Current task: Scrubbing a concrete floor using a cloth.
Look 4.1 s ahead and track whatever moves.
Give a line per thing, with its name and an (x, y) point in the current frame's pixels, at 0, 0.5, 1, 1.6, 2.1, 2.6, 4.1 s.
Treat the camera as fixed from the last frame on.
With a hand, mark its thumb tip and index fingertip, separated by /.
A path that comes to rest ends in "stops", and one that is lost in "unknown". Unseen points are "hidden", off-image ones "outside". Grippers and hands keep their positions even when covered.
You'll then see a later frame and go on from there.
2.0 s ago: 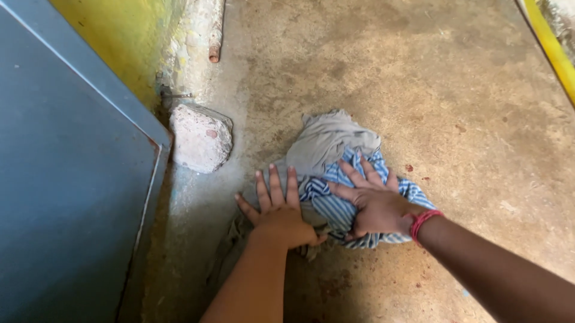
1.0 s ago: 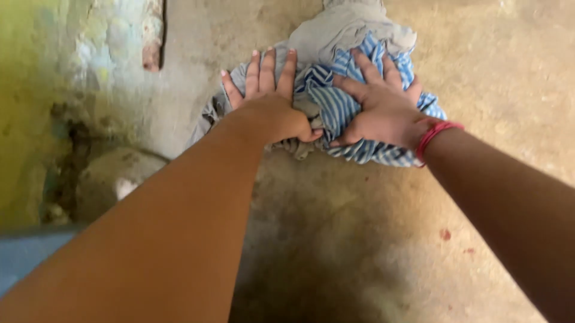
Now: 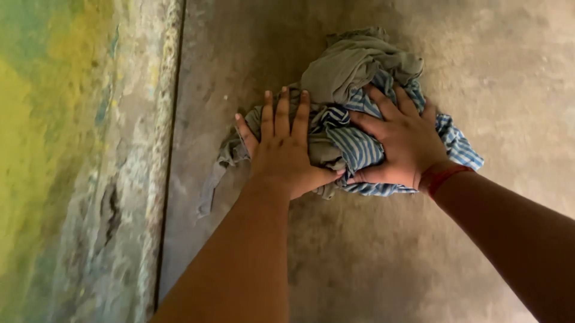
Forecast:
grey and blue-striped cloth bundle: (346, 117) (359, 75) (360, 70) (358, 57) (359, 51) (354, 68) outside
left hand: (340, 177)/(302, 93) (347, 130)/(316, 58) (347, 122)/(323, 47) (346, 110)/(322, 36) (351, 99)/(323, 26) (314, 80)/(307, 72) outside
right hand: (358, 182)/(352, 117) (367, 133)/(359, 78) (374, 125)/(367, 73) (371, 111)/(365, 63) (378, 103)/(365, 56) (369, 97)/(358, 72) outside

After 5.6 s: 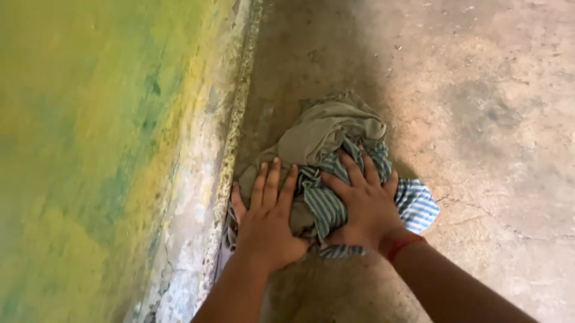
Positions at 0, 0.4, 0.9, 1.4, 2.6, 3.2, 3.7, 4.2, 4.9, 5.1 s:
grey and blue-striped cloth bundle: (323, 175) (323, 169) (324, 166) (323, 167) (327, 169) (328, 167) (330, 153) (371, 97) outside outside
left hand: (312, 238)/(293, 162) (311, 220)/(293, 154) (306, 225)/(294, 158) (305, 221)/(294, 158) (309, 223)/(298, 163) (308, 221)/(301, 162) (323, 213)/(303, 160) (387, 143)/(348, 105) outside outside
right hand: (326, 244)/(321, 171) (330, 228)/(326, 160) (329, 228)/(325, 169) (327, 221)/(327, 169) (333, 225)/(331, 172) (332, 223)/(333, 171) (346, 202)/(333, 153) (397, 130)/(378, 89) outside outside

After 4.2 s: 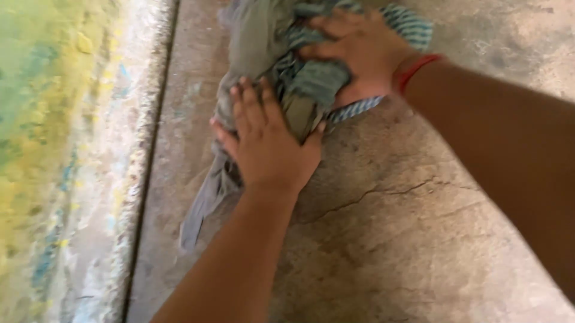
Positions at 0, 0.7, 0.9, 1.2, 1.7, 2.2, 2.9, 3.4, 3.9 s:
grey and blue-striped cloth bundle: (292, 67) outside outside outside outside outside outside outside outside
left hand: (319, 129)/(258, 83) outside outside outside outside outside outside outside outside
right hand: (339, 108)/(302, 55) outside outside outside outside outside outside outside outside

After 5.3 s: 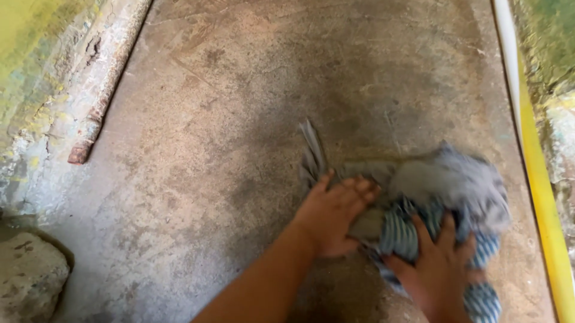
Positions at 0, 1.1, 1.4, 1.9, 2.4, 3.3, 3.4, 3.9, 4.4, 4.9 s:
grey and blue-striped cloth bundle: (418, 220) (200, 196) (170, 220) (170, 234) (173, 231) (183, 235) (183, 235) (170, 249) (158, 290) (166, 286)
whitish stone block: (31, 275) (31, 275) (31, 275) (32, 312) (43, 308) outside outside outside stops
left hand: (356, 246)/(373, 190) (205, 265)/(144, 229) (179, 302)/(116, 267) outside outside outside outside outside/(36, 310) outside/(144, 288) (225, 321)/(147, 292)
right hand: (385, 262)/(415, 219) (239, 237)/(206, 203) (234, 244)/(196, 224) (223, 262)/(183, 248) (229, 260)/(189, 245) (234, 264)/(192, 248) (234, 266)/(192, 250) (211, 282)/(170, 263) outside/(179, 319) (227, 311)/(177, 302)

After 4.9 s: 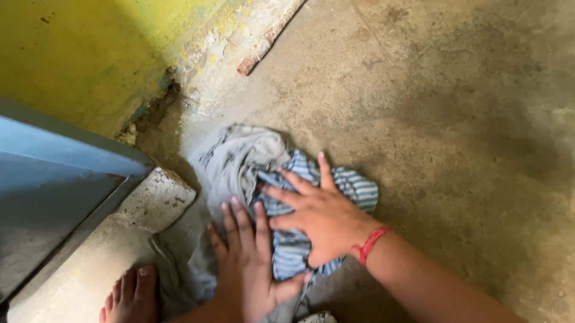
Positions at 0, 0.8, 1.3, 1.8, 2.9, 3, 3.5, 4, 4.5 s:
grey and blue-striped cloth bundle: (270, 211) (383, 145) (394, 140) (374, 153) outside outside outside outside outside
left hand: (309, 274)/(254, 207) (396, 209)/(397, 131) (408, 201)/(404, 127) (374, 221)/(375, 136) outside outside outside outside outside
right hand: (316, 267)/(272, 230) (395, 200)/(385, 151) (408, 196)/(398, 148) (380, 216)/(382, 159) outside outside outside outside outside

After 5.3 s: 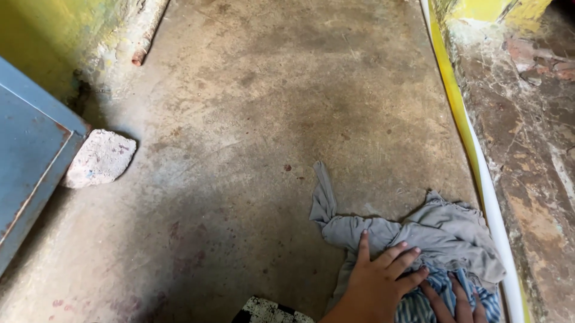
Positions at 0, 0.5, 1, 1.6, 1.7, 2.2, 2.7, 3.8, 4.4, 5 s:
grey and blue-striped cloth bundle: (418, 260) (417, 245) (402, 166) (404, 120) (406, 116) (420, 109) (421, 108) (395, 131) (415, 263) (420, 314)
left hand: (413, 302)/(425, 269) (392, 300)/(414, 236) (394, 207)/(402, 154) (394, 151)/(401, 109) (396, 150)/(402, 107) (414, 146)/(417, 104) (415, 143)/(417, 102) (381, 174)/(402, 124) (392, 307)/(427, 245) outside/(443, 300)
right hand: (436, 300)/(426, 276) (402, 297)/(414, 246) (398, 208)/(401, 166) (400, 150)/(407, 114) (403, 146)/(409, 109) (425, 141)/(425, 103) (421, 142)/(422, 102) (389, 172)/(403, 135) outside/(425, 279) outside

